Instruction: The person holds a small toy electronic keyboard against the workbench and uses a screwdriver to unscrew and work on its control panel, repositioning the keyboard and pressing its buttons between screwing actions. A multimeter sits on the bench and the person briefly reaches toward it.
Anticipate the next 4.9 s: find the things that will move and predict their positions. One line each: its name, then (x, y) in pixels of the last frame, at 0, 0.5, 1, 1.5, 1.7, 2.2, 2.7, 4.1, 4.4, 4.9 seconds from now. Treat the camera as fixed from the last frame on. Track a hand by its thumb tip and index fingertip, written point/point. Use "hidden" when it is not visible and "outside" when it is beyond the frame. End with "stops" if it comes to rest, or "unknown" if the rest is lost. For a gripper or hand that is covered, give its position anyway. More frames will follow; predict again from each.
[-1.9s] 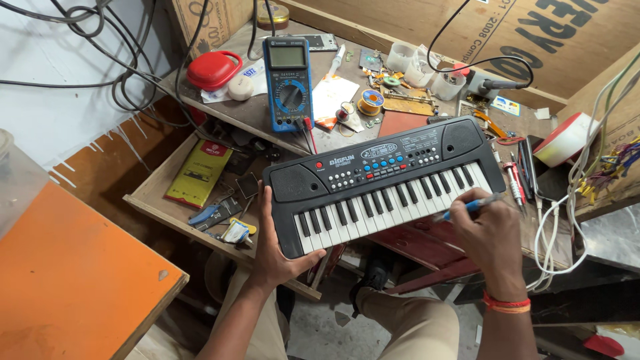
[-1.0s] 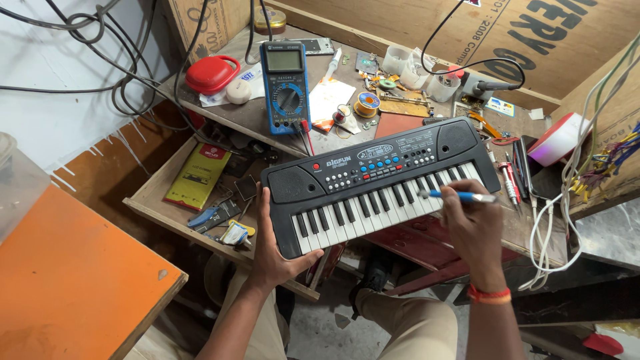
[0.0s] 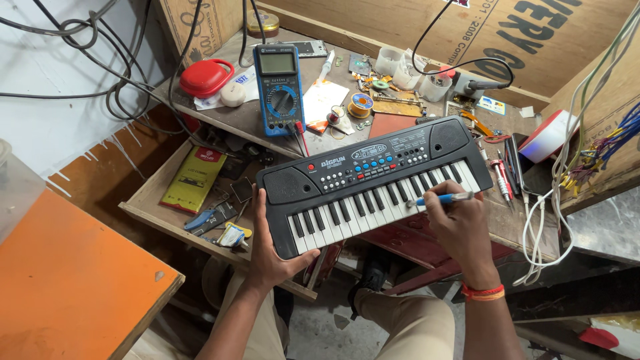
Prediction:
blue-handled screwdriver tool: (440, 199) (436, 198) (443, 191) (421, 178) (433, 174) (426, 183) (441, 192) (425, 202) (425, 193) (426, 197)
right hand: (431, 193)/(429, 200) (426, 192)/(426, 200) (429, 182)/(429, 192) (413, 173)/(414, 185) (416, 169)/(417, 184) (414, 179)/(415, 191) (426, 187)/(422, 197) (409, 205)/(415, 220) (407, 192)/(411, 210) (410, 198)/(413, 208)

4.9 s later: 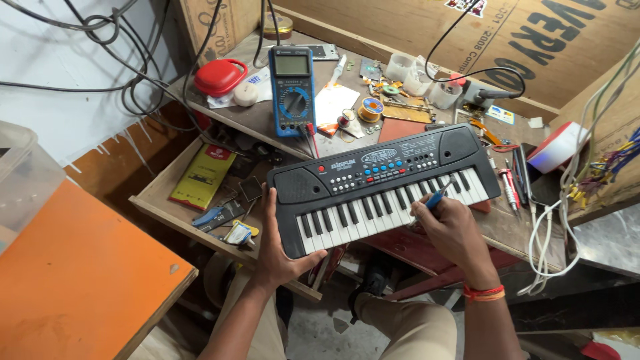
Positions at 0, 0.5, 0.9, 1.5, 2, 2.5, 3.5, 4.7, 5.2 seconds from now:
blue-handled screwdriver tool: (431, 203) (425, 194) (418, 194) (423, 202) (416, 207) (405, 193) (425, 194) (393, 217) (400, 205)
right hand: (415, 203)/(418, 213) (415, 189)/(408, 198) (409, 186)/(402, 195) (410, 194)/(404, 208) (407, 201)/(404, 216) (398, 184)/(393, 198) (415, 191)/(409, 201) (380, 220)/(392, 236) (390, 203)/(387, 216)

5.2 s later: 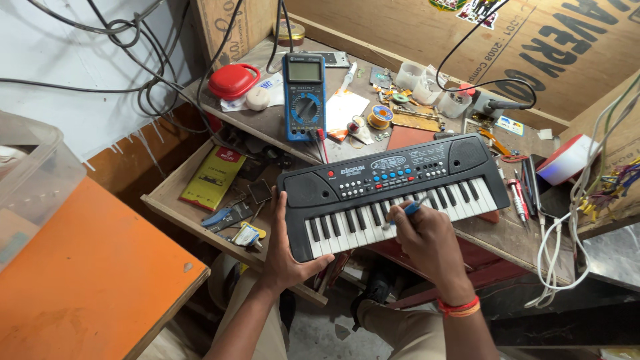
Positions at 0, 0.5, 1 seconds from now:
blue-handled screwdriver tool: (406, 212) (407, 201) (400, 229)
right hand: (395, 210)/(392, 223) (391, 199)/(384, 211) (385, 229)/(392, 245)

